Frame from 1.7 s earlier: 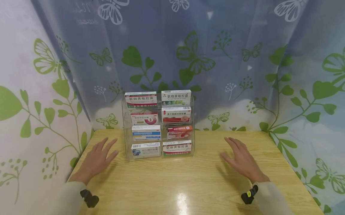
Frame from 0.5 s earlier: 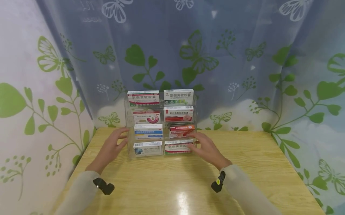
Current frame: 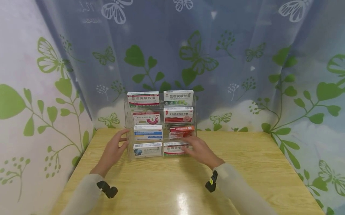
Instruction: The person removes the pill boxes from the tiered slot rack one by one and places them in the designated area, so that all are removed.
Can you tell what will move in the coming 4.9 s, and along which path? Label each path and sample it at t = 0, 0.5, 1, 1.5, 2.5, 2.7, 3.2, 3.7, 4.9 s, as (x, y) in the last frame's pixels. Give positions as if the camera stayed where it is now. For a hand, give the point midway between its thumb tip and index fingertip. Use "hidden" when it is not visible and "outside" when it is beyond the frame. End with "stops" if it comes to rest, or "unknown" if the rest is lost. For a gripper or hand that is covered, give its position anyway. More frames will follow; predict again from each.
white pill box with magenta and green stripes: (177, 149) (177, 149) (182, 138) (209, 138) (220, 155) (222, 155) (221, 154) (214, 147) (215, 147)
right hand: (181, 142) (182, 143) (187, 132) (213, 130) (221, 145) (225, 146) (224, 154) (218, 147) (196, 135)

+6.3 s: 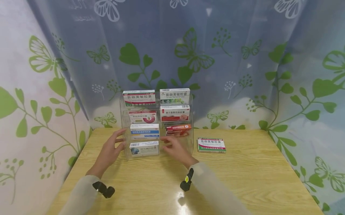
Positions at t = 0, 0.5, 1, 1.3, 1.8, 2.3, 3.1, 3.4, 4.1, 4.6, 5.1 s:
white pill box with blue head picture: (144, 149) (143, 150) (147, 147) (156, 140) (193, 132) (229, 136) (242, 147) (240, 147) (236, 146) stops
right hand: (161, 141) (155, 144) (159, 139) (169, 132) (205, 124) (238, 128) (251, 139) (245, 143) (241, 143) (234, 142) (220, 147)

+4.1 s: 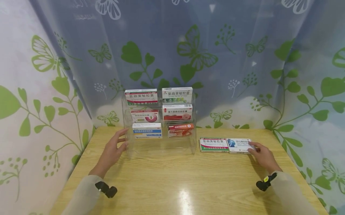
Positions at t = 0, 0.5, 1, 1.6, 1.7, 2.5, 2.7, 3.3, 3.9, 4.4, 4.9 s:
red and orange pill box: (181, 130) (181, 130) (181, 130) (181, 130) (181, 130) (181, 130) (181, 130) (181, 130) (180, 130) (179, 126) (198, 126)
right hand: (245, 143) (238, 142) (223, 146) (224, 146) (224, 146) (218, 138) (211, 132) (193, 125) (186, 127) (187, 122) (206, 120)

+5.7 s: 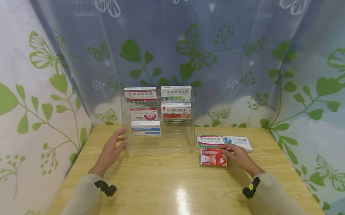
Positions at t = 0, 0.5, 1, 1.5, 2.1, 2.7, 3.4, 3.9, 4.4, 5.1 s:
white pill box with blue band and yellow stripe: (146, 128) (146, 128) (146, 128) (146, 128) (146, 128) (146, 128) (146, 128) (143, 130) (148, 124) (200, 119)
right hand: (218, 148) (220, 150) (218, 153) (220, 152) (220, 148) (195, 131) (165, 121) (156, 125) (160, 119) (211, 111)

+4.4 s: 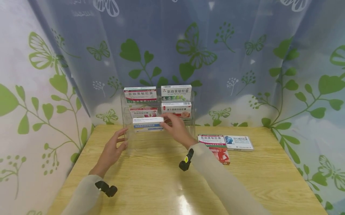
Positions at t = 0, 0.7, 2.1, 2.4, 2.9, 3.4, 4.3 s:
white pill box with blue band and yellow stripe: (148, 124) (200, 119) (246, 157) (244, 158) (243, 157) (243, 157) (239, 158)
right hand: (160, 119) (211, 111) (253, 146) (250, 151) (249, 152) (252, 148) (208, 108)

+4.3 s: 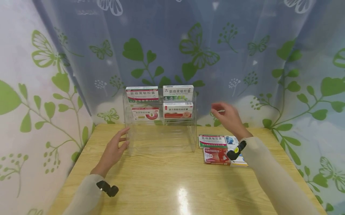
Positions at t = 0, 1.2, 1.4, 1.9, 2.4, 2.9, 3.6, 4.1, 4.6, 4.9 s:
white pill box with red bottom band: (178, 110) (177, 112) (175, 106) (189, 99) (216, 128) (221, 169) (219, 176) (217, 173) stops
right hand: (210, 108) (181, 108) (180, 103) (200, 97) (226, 123) (226, 157) (229, 171) (227, 171) (229, 169) (230, 156)

